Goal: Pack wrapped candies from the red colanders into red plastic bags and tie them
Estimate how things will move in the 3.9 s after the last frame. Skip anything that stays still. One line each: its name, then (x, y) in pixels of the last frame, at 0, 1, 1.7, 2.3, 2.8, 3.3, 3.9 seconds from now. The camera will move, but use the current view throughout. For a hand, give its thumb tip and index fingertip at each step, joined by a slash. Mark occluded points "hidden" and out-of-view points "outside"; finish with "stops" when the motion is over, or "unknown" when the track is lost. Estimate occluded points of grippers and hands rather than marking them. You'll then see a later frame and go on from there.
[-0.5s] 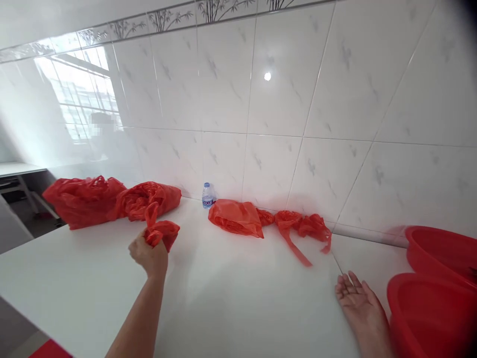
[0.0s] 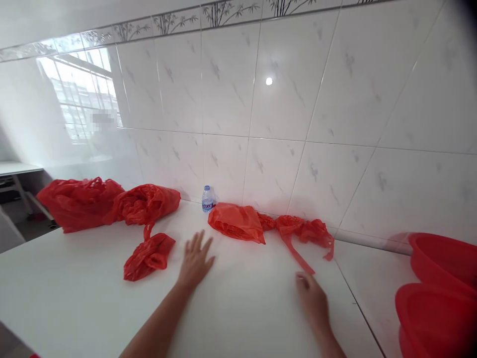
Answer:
crumpled empty red plastic bag: hidden hidden (253, 240) (262, 238) (271, 262) (285, 301) (284, 270)
left hand: (209, 254)/(209, 239) (238, 236)/(240, 225) (246, 249)/(241, 234) (238, 234)/(240, 234) (238, 234)/(241, 229) (272, 292)/(274, 288) (289, 286)/(291, 283)
right hand: (296, 280)/(296, 279) (248, 263)/(247, 260) (257, 243)/(256, 248) (275, 242)/(275, 239) unknown

